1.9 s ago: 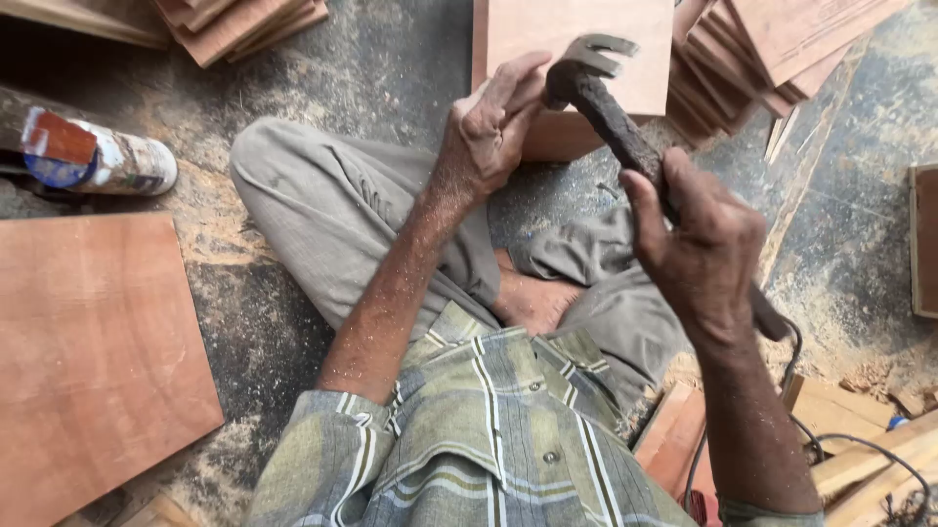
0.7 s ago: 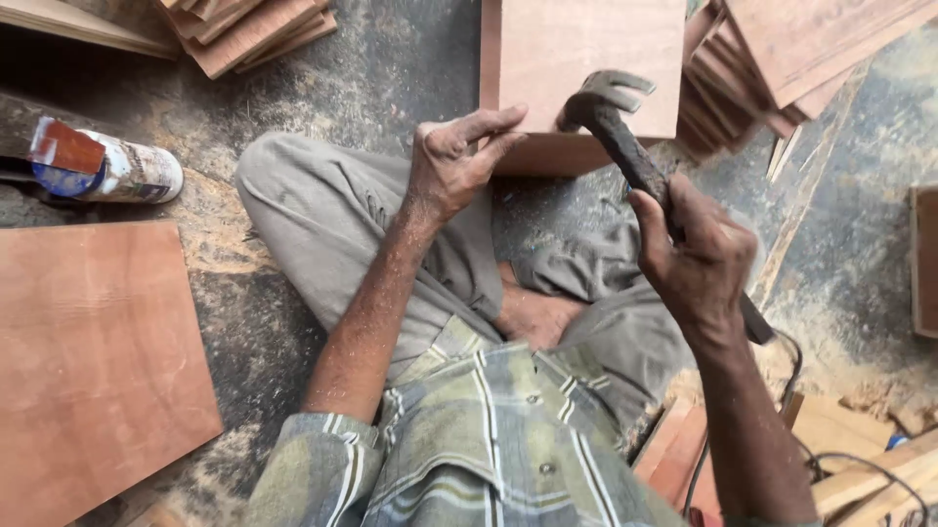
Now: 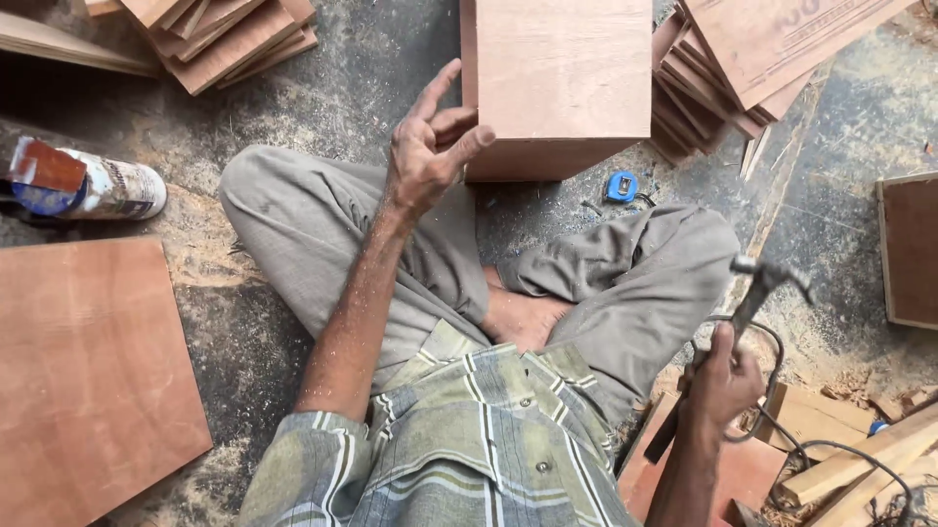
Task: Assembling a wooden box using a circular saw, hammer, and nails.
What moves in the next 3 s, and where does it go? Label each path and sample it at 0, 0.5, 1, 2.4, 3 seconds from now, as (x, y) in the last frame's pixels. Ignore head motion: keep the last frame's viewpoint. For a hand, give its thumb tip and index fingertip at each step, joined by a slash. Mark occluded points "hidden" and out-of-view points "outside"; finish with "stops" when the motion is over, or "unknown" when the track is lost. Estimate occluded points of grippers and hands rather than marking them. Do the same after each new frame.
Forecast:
claw hammer: (742, 315) (681, 380) (691, 396) stops
plywood box frame: (560, 81) (553, 70) outside (487, 91) (476, 85)
left hand: (491, 137)/(460, 71) (519, 104)/(510, 99) (519, 72)/(514, 77) (501, 176)/(508, 163) (377, 186)/(334, 132)
right hand: (726, 327)/(713, 347) (664, 387)/(678, 409) (655, 264)/(671, 264) (637, 253)/(646, 260) (642, 230)/(647, 230)

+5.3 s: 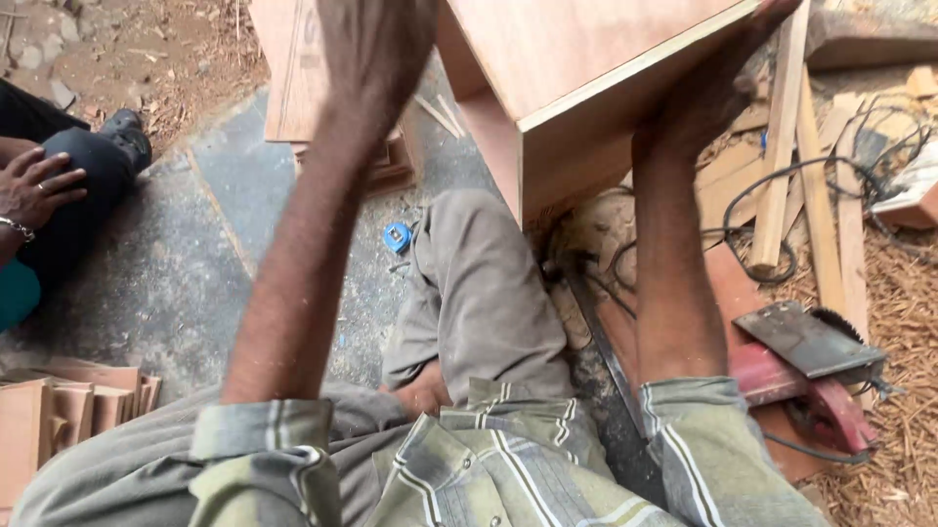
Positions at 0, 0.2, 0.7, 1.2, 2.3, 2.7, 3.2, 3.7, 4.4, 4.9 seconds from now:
plywood box frame: (594, 88) outside (530, 55) (589, 232) (533, 110) (539, 109) (533, 85) (524, 87) (510, 87) (496, 89)
red circular saw: (803, 373) (803, 373) (803, 373) (803, 373) (701, 509) outside (519, 516) (544, 434) (507, 346) (456, 220)
left hand: outside (498, 153)/(484, 75) (493, 144)/(492, 127) (531, 230)/(519, 199) (537, 190)/(528, 161) (556, 199)/(559, 181) (553, 153)/(571, 160) (554, 153)/(568, 160) (551, 153)/(564, 158) (549, 155)/(558, 154)
right hand: (740, 51)/(775, 19) outside (757, 181)/(754, 185) (936, 497)/(859, 475) (908, 444)/(819, 386) (772, 381)/(777, 360) (688, 360)/(669, 304) (712, 267)/(739, 272) (634, 141)/(673, 165) outside/(579, 14)

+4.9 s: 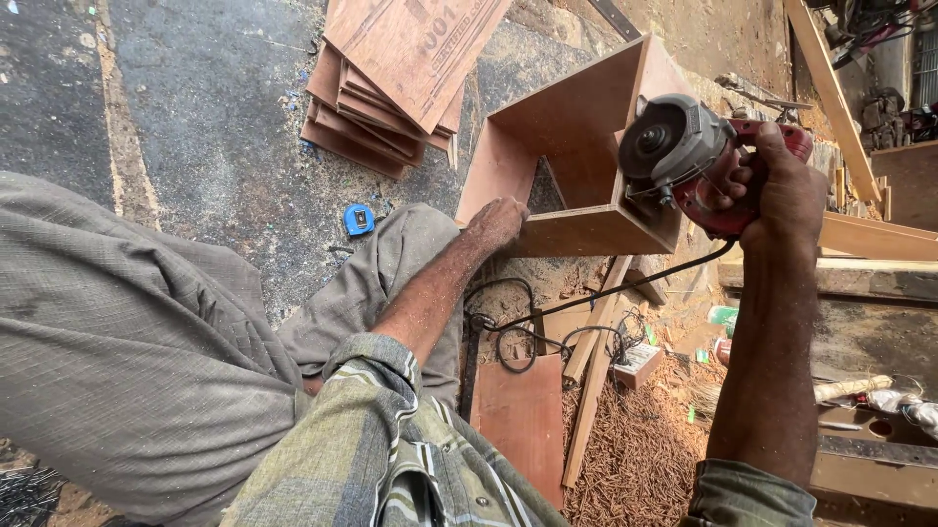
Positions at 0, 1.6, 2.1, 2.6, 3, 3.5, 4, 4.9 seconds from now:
claw hammer: (471, 366) (471, 366) (471, 366) (471, 366) (453, 367) (444, 363) hidden hidden
plywood box frame: (572, 154) (570, 157) (579, 166) (580, 280) (569, 296) (569, 296) (569, 296) hidden
red circular saw: (701, 161) (700, 67) (720, 79) (638, 369) (604, 491) outside outside outside
left hand: (522, 220)/(523, 225) (507, 218)/(511, 223) (508, 233)/(512, 225) (486, 250)/(490, 244) (476, 291)/(476, 290) (462, 313)/(467, 303) (430, 461)/(439, 447) (345, 355)/(343, 332)
right hand: (769, 126)/(756, 150) (764, 27)/(750, 47) (799, 39)/(778, 64) unknown

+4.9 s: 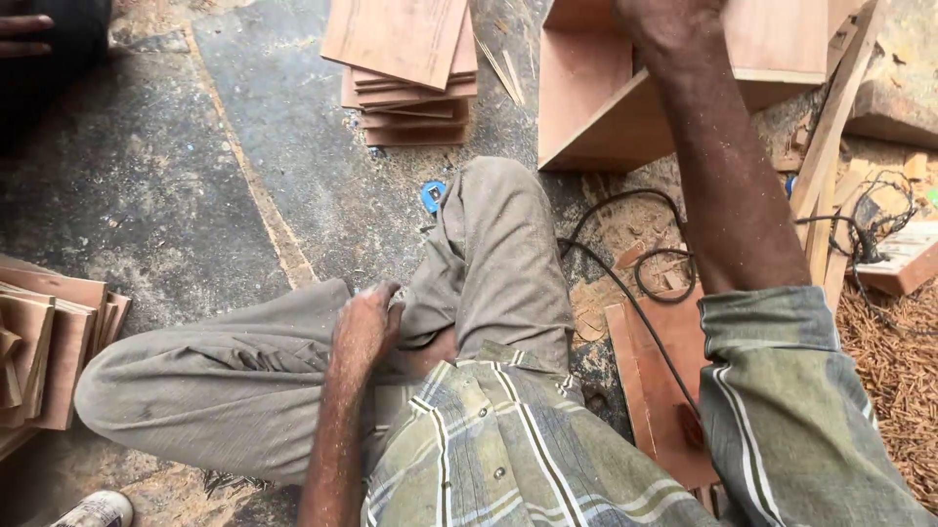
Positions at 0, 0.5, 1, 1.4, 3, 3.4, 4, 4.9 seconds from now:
plywood box frame: hidden hidden (423, 109) (220, 236) (162, 307) stops
red circular saw: (710, 418) (678, 401) stops
large plywood panel: hidden outside outside outside outside outside outside (45, 351)
left hand: (401, 301)/(397, 283) (444, 220)/(443, 208) (223, 171)/(236, 184) (94, 315)/(90, 316) outside outside outside (26, 440)/outside

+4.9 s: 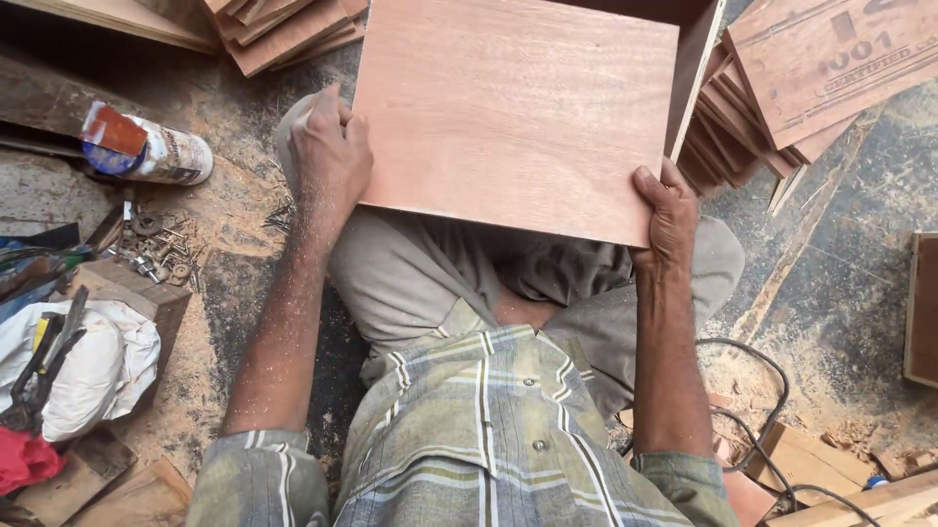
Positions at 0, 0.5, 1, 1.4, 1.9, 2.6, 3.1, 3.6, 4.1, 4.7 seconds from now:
claw hammer: hidden hidden hidden hidden hidden hidden hidden hidden (603, 494) (737, 198)
plywood box frame: (689, 51) (689, 51) (689, 51) (689, 51) (547, 156) (555, 141) (572, 171) (617, 114) (547, 133) (547, 133)
large plywood panel: (513, 117) (598, 92) (581, 109) (581, 103) (574, 109) (557, 112) (550, 123) (554, 55) (542, 92) (542, 92)
right hand: (643, 169)/(645, 145) (744, 72)/(738, 80) (700, 124)/(703, 123) (678, 180)/(679, 175) (684, 183)/(680, 186) (686, 162)/(683, 163) (712, 231)/(737, 217) (555, 451)/(554, 456) (578, 507)/(577, 511) (736, 242)/(742, 242)

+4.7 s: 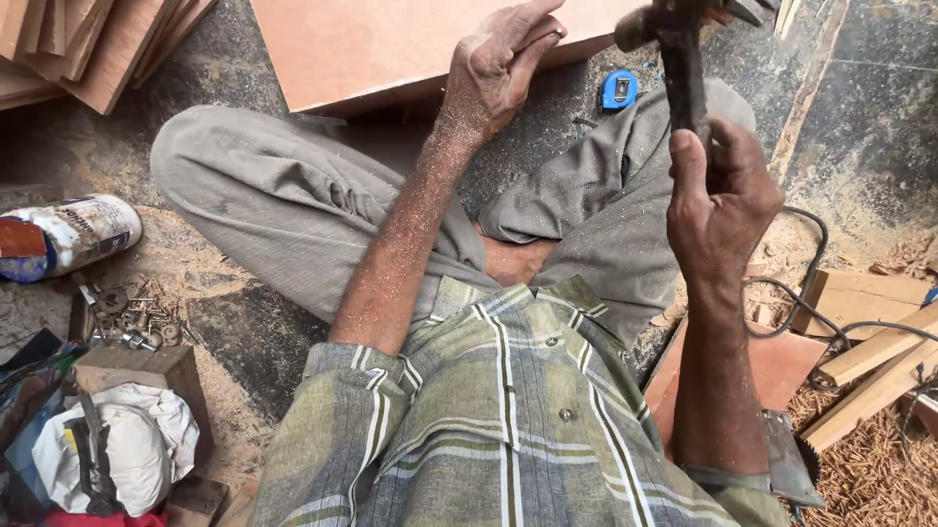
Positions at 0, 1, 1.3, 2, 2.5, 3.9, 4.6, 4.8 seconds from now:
claw hammer: (683, 81) (655, 145) (638, 165) (700, 111) (680, 66) (713, 113) (668, 69) (685, 138)
plywood box frame: (418, 91) (418, 91) (418, 78) outside outside (411, 77) (448, 61) (524, 31)
large plywood panel: (403, 41) (403, 41) outside outside outside outside outside outside
left hand: (551, 37)/outside (548, 65)/outside (528, 62)/(535, 12) (515, 56)/(526, 12) (514, 45)/(526, 0) (520, 44)/outside (492, 54)/(490, 15) (411, 55)/(394, 6)
right hand: (694, 140)/(703, 132) (660, 176)/(650, 179) (643, 196)/(645, 191) (690, 133)/(663, 139) (687, 104)/(660, 107) (669, 131)/(720, 85) (634, 125)/(640, 118) (673, 166)/(664, 172)

